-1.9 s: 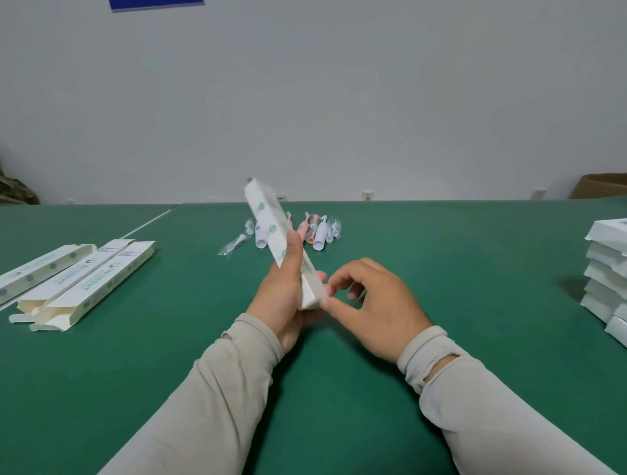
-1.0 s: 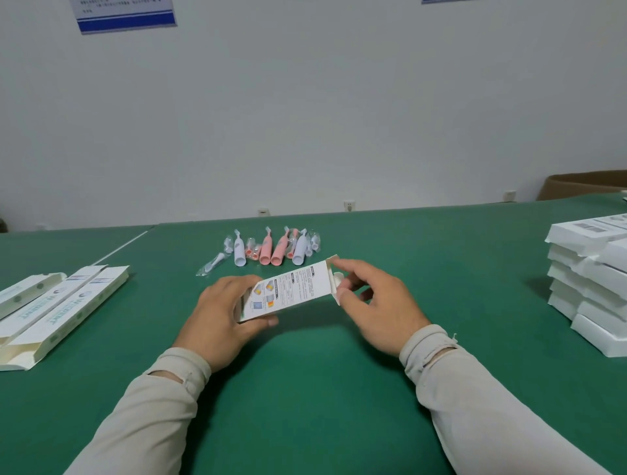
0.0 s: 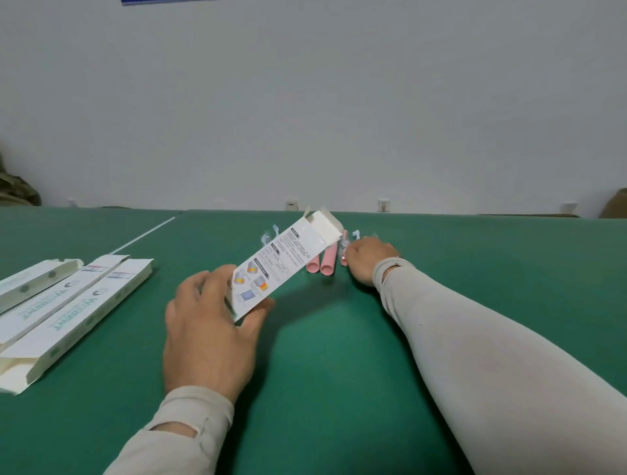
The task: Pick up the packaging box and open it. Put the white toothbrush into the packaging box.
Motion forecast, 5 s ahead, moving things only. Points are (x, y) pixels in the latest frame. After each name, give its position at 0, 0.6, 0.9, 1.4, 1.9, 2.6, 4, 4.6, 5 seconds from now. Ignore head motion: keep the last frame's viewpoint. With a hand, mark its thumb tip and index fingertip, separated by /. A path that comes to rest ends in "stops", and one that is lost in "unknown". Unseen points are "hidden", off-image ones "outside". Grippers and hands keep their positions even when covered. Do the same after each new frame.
white packaging box: (284, 261) (299, 267) (399, 286) (390, 318) (398, 317) (405, 325) (404, 319) (410, 321) (415, 324)
white electric toothbrush: (354, 243) (471, 352) (528, 393) outside outside (525, 353) hidden hidden hidden
wrapped white brush head: hidden hidden hidden (569, 387) (569, 387) (569, 387) (569, 387) (590, 334) (587, 345)
left hand: (264, 298)/(239, 270) (282, 314)/(258, 283) (370, 340)/(350, 299) (356, 358)/(344, 305) (370, 358)/(356, 308) (371, 359)/(355, 307) (371, 356)/(354, 307) (376, 362)/(363, 313) (380, 366)/(369, 316)
right hand: (352, 243)/(355, 251) (473, 377)/(458, 355) (506, 383)/(519, 378) outside (618, 302)/outside (558, 326)/(573, 298) (573, 343)/(581, 354) (577, 326)/(556, 294) (566, 344)/(554, 292)

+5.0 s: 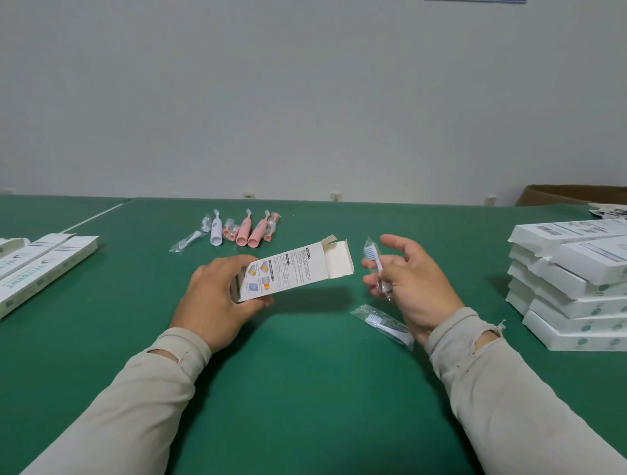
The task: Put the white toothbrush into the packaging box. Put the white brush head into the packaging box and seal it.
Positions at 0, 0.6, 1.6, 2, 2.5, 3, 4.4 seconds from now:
white packaging box: (293, 268) (293, 271) (297, 272) (299, 278) (304, 289) (291, 270) (300, 276)
wrapped white brush head: (377, 268) (374, 257) (360, 245) (346, 261) hidden hidden hidden
wrapped white brush head: (385, 326) (385, 326) (385, 326) (385, 326) (382, 325) (380, 325) (368, 263)
left hand: (268, 297)/(260, 263) (268, 298)/(259, 262) (271, 299)/(263, 262) (277, 305)/(271, 266) (280, 312)/(278, 275) (266, 298)/(258, 265) (274, 303)/(268, 267)
right hand: (380, 274)/(376, 242) (376, 232)/(375, 228) (385, 236)/(381, 236) (347, 262)/(352, 269) (350, 299)/(341, 308) (364, 308)/(374, 308) (371, 263)/(365, 253)

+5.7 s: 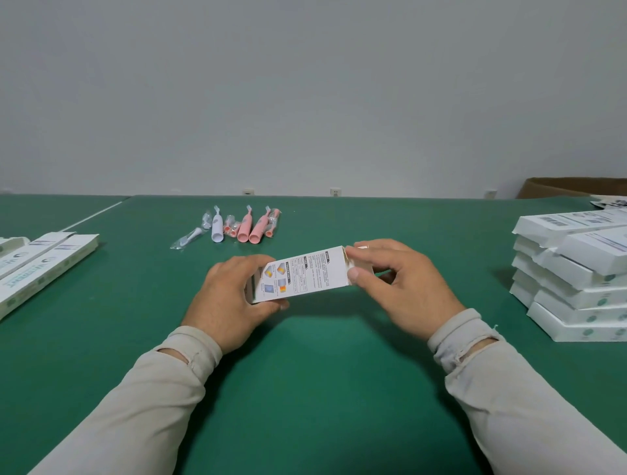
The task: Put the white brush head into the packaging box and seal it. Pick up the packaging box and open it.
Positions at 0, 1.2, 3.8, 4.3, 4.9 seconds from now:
white packaging box: (304, 274) (300, 268) (546, 210) stops
left hand: (283, 302)/(277, 264) (281, 293)/(271, 256) (474, 200)/(457, 188) (249, 315)/(237, 305) (65, 293)/(11, 291)
right hand: (352, 270)/(343, 250) (349, 255)/(348, 265) (397, 280)/(398, 288) (322, 319)/(325, 311) (231, 310)/(242, 312)

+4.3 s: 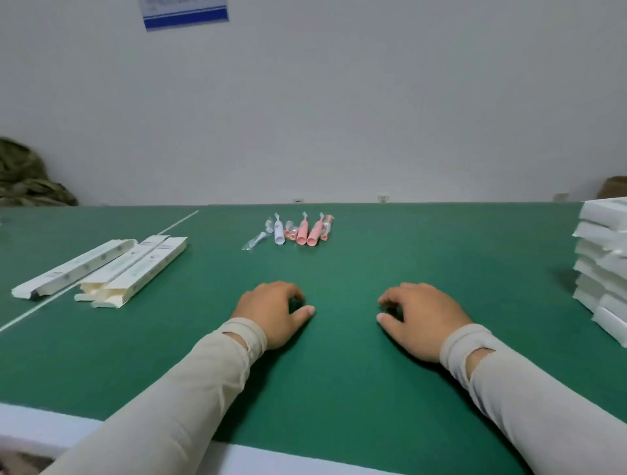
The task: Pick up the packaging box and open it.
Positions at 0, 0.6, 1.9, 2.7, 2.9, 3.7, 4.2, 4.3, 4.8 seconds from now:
white packaging box: (143, 269) (150, 264) (301, 268) (307, 263) (302, 267) (324, 258) (306, 230) (276, 228) (262, 222)
left hand: (312, 305)/(300, 296) (170, 282)/(134, 279) (296, 233)/(316, 244) (321, 235)/(338, 249) (311, 238)/(331, 253) (334, 237)/(347, 240) (293, 258)/(278, 234) (269, 252)/(253, 235) (259, 245)/(240, 229)
right hand: (376, 311)/(378, 305) (297, 300)/(305, 302) (366, 265)/(366, 278) (342, 286)/(350, 289) (341, 303)/(344, 280) (348, 290)/(360, 292) (390, 258)/(396, 252) (358, 247)/(362, 228) (317, 219)/(318, 216)

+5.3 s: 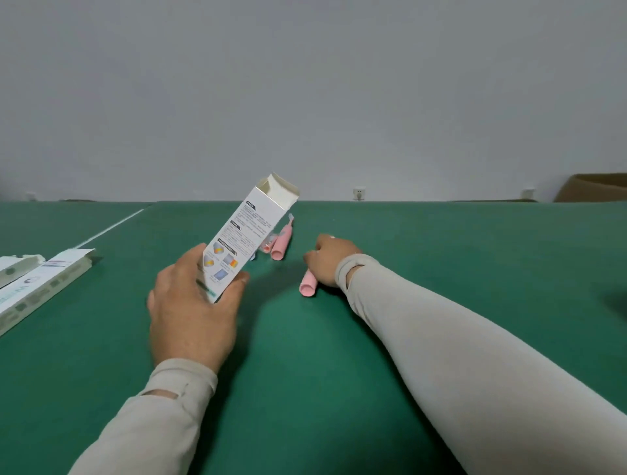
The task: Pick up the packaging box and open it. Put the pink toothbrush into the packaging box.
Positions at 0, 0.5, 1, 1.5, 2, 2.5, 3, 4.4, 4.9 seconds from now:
white packaging box: (247, 236) (322, 228) (372, 269) (374, 282) (376, 286) (402, 309) (387, 295) (405, 320) (386, 290)
pink electric toothbrush: (311, 279) (424, 364) (424, 339) (600, 255) (556, 269) (516, 288) (461, 298) hidden hidden
wrapped pink brush head: hidden (542, 418) (573, 421) (618, 425) (618, 425) (618, 425) (618, 425) (618, 425) (542, 386)
left hand: (241, 276)/(214, 250) (321, 276)/(286, 245) (338, 311)/(328, 270) (340, 319)/(336, 276) (341, 323)/(341, 276) (361, 342)/(372, 293) (349, 331)/(348, 282) (357, 342)/(348, 287) (351, 328)/(342, 289)
right hand: (313, 252)/(319, 255) (480, 323)/(463, 319) (427, 337)/(444, 331) (565, 254)/(587, 244) (529, 268)/(537, 264) (483, 293)/(486, 296) (515, 282)/(516, 269) (474, 327)/(464, 339) (483, 339)/(519, 333)

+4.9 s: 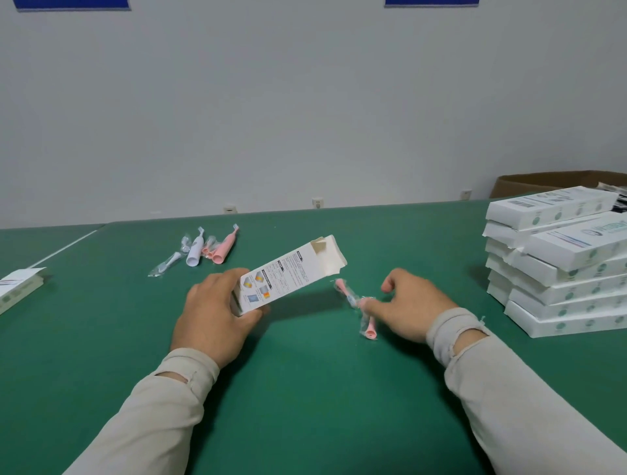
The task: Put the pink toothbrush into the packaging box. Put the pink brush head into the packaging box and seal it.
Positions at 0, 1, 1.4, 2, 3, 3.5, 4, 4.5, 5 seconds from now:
white packaging box: (289, 273) (297, 278) (303, 283) (305, 284) (283, 271) (286, 275) (304, 289) (295, 284) (300, 285)
wrapped pink brush head: (368, 319) (359, 253) (357, 259) (355, 261) hidden hidden hidden hidden hidden
wrapped pink brush head: (347, 293) (347, 293) (347, 293) (347, 293) (343, 296) (356, 249) (346, 270) hidden hidden
right hand: (358, 301)/(384, 295) (367, 245)/(380, 246) (370, 247)/(378, 258) (370, 249)/(375, 263) (363, 295)/(354, 294) (371, 256)/(370, 262) (350, 261)/(348, 264) (330, 278)/(331, 276) (353, 285)/(340, 248)

